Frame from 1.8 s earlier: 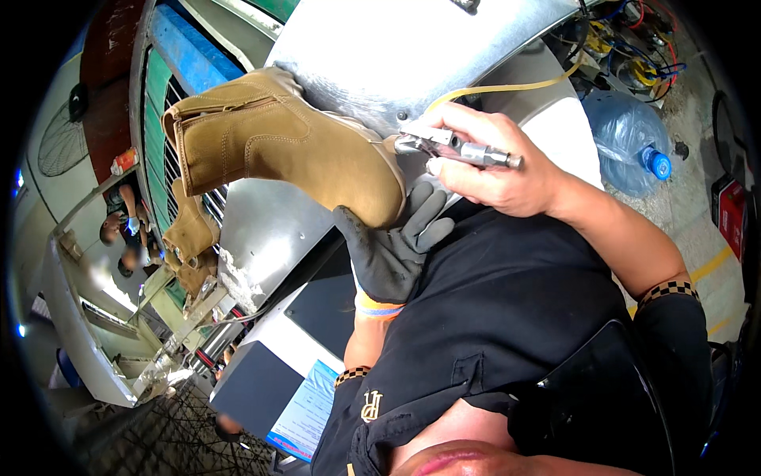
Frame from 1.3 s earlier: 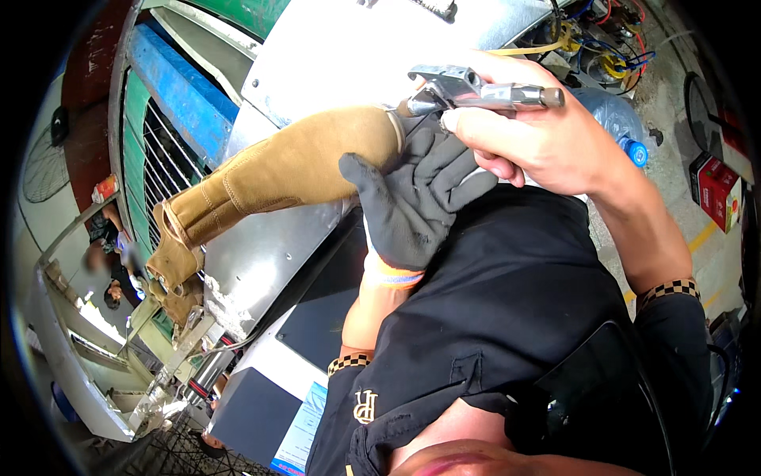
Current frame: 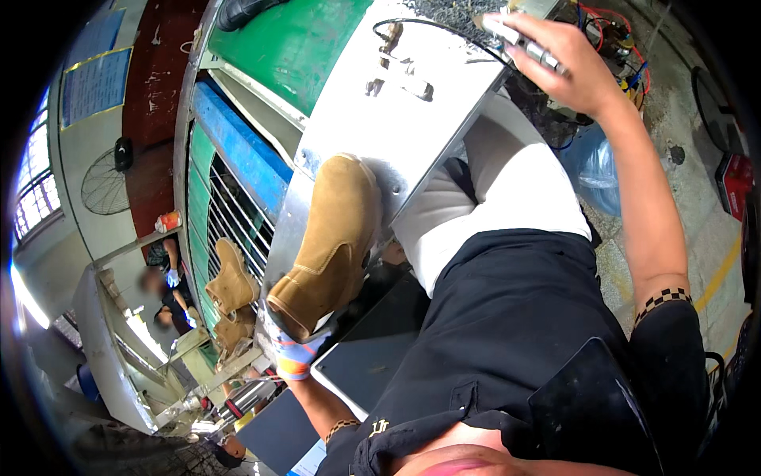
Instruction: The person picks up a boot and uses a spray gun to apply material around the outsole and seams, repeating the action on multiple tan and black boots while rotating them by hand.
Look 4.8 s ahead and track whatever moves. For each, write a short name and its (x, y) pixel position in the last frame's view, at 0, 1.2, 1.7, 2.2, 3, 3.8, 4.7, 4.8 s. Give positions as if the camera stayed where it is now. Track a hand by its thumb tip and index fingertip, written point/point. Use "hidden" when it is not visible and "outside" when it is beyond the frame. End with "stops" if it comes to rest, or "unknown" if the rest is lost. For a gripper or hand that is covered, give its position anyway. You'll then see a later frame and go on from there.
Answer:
tan suede boot: (331, 244) outside hidden hidden hidden hidden hidden hidden
tan suede boot: (232, 281) (232, 281) (232, 281) (238, 273) (265, 259) (273, 279) (293, 233) (285, 231)
silver spray gun with yellow hose: (523, 43) outside outside outside outside (553, 35) (229, 180) (246, 173)
left hand: (325, 322)/(271, 284) (324, 82)/(293, 69) (294, 283)/(274, 285) (205, 281)/(200, 295) (299, 313)/(290, 312) (238, 274)/(198, 274) (196, 217)/(179, 174) (193, 222)/(182, 172)
right hand: (514, 47)/(491, 21) outside outside outside outside (536, 37)/(520, 7) (229, 212)/(176, 194) (240, 196)/(198, 176)

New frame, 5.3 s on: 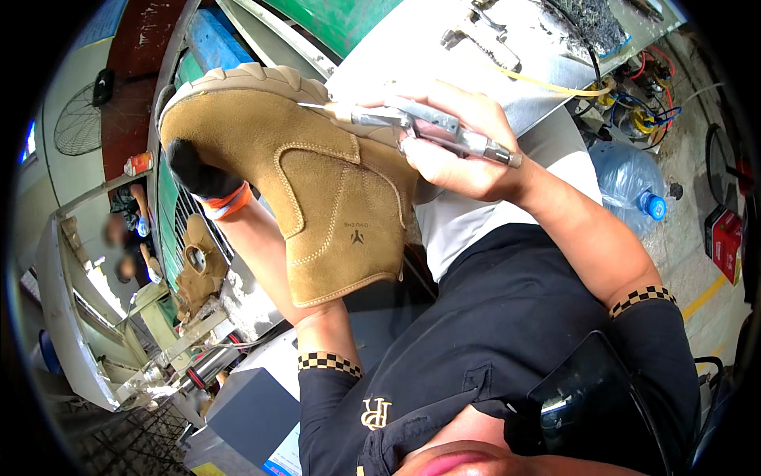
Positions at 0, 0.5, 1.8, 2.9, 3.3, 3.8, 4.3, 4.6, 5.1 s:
tan suede boot: (312, 173) (303, 187) (295, 201) (341, 183) (355, 183) (354, 187) (349, 191) (374, 178) (342, 221)
silver spray gun with yellow hose: (434, 126) (443, 168) (419, 179) (449, 202) (507, 169) (529, 150) (502, 220) (516, 199) (474, 101)
left hand: (221, 123)/(242, 86) (153, 173)/(198, 95) (282, 278)/(289, 255) (371, 258)/(410, 225) (401, 215)/(468, 193) (401, 157)/(503, 140) (397, 143)/(490, 127) (405, 261)/(395, 196) (275, 259)/(267, 232)
right hand: (415, 155)/(372, 113) (439, 181)/(400, 147) (413, 190)/(385, 150) (440, 213)/(416, 177) (493, 195)/(466, 170) (505, 176)/(499, 163) (492, 232)/(486, 178) (507, 210)/(489, 166) (464, 115)/(450, 75)

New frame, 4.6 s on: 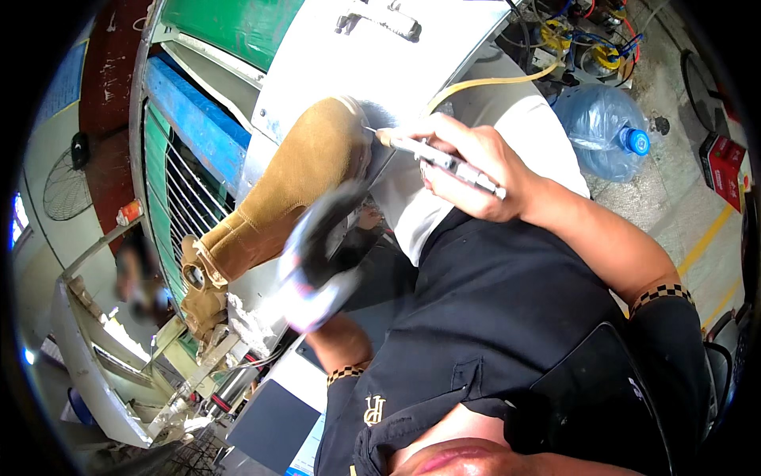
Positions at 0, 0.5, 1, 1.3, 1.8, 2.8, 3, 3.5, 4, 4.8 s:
tan suede boot: (291, 178) (294, 225) (231, 33) outside hidden hidden hidden hidden hidden hidden
tan suede boot: (200, 283) (200, 283) (200, 283) (200, 283) (200, 283) (200, 283) (200, 283) (207, 266) (189, 286) (300, 244)
silver spray gun with yellow hose: (442, 161) (357, 77) hidden hidden hidden hidden outside hidden hidden hidden
left hand: (338, 251)/(318, 191) (235, 273)/(229, 250) (149, 37)/(169, 21) outside (283, 156)/(265, 142) (379, 227)/(309, 122) (246, 211)/(207, 197) (198, 269)/(190, 287) (196, 295)/(195, 293) (336, 249)/(282, 202)
right hand: (435, 175)/(403, 135) (348, 93)/(327, 60) unknown

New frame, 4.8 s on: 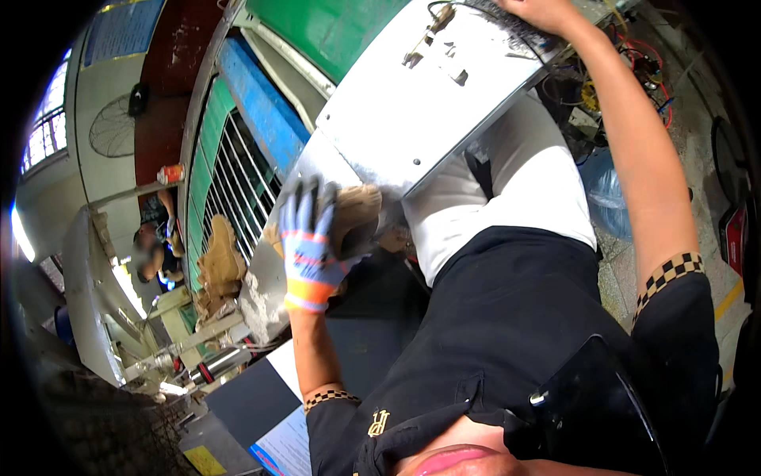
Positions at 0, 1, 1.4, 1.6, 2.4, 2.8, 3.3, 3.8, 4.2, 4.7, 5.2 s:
tan suede boot: (341, 220) (305, 190) (290, 186) (289, 182) (298, 170) (302, 170) (303, 185) (297, 196) (305, 207) (328, 194) (341, 165)
silver spray gun with yellow hose: hidden hidden (518, 28) (372, 68) (378, 138) (399, 156) (419, 167) (394, 171) (382, 177) (394, 181) (434, 151)
left hand: (365, 242)/(333, 187) (205, 185)/(186, 139) (207, 173)/(185, 126) (204, 169)/(183, 124) (197, 156)/(222, 115) (201, 161)/(235, 127) (210, 173)/(231, 137) (248, 211)/(253, 193) (293, 273)/(302, 258) (347, 266)/(382, 248) (363, 228)/(421, 212)
right hand: outside outside outside (371, 93)/(311, 25) (357, 158)/(342, 127) (383, 177)/(367, 150) (407, 184)/(393, 155) (382, 183)/(373, 156) (368, 186)/(359, 159) (383, 193)/(372, 166) (416, 167)/(411, 158)

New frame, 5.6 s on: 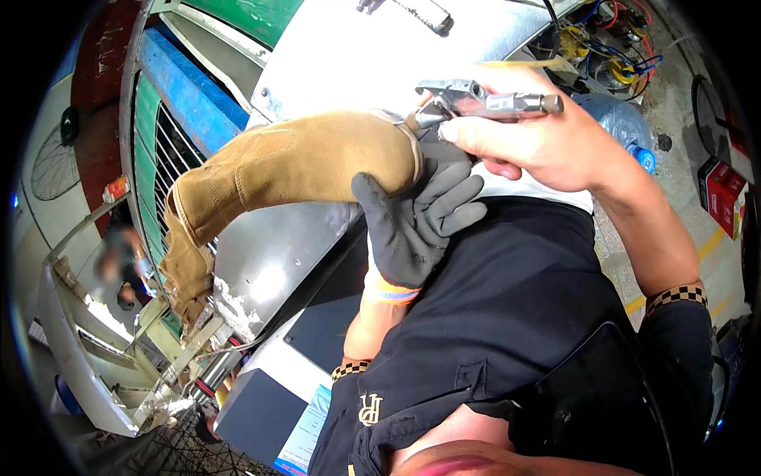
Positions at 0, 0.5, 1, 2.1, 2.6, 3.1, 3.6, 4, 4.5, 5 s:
tan suede boot: (291, 161) (295, 168) (292, 180) outside hidden hidden hidden hidden hidden hidden
silver spray gun with yellow hose: (476, 100) (498, 129) (463, 179) outside outside outside hidden hidden hidden outside
crusted spray gun with black hose: (416, 11) (416, 11) (416, 11) (416, 11) (416, 11) outside outside (661, 75) (709, 88) hidden
left hand: (351, 178)/(432, 152) (338, 134)/(453, 105) (345, 132)/(423, 100) outside (338, 21)/outside outside unknown
right hand: (450, 142)/(426, 119) (466, 150)/(454, 112) (458, 185)/(437, 134) outside outside outside unknown

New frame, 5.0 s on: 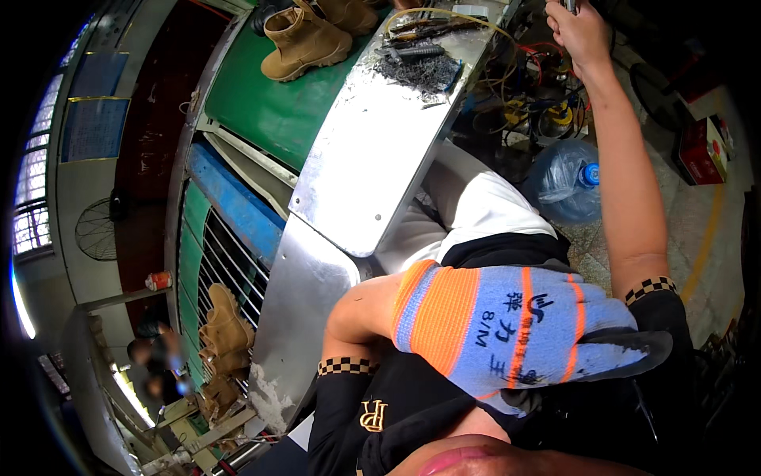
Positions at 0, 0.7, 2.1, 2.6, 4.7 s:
crusted spray gun with black hose: (568, 6) outside (357, 66) (383, 54) (383, 54)
left hand: (555, 326)/(595, 262) (582, 366)/(640, 307) (481, 356)/(489, 253) (421, 307)/(373, 252) (447, 330)/(425, 278)
right hand: (552, 4)/outside outside (377, 74)/(376, 70) (426, 21)/outside (496, 324)/(523, 319)

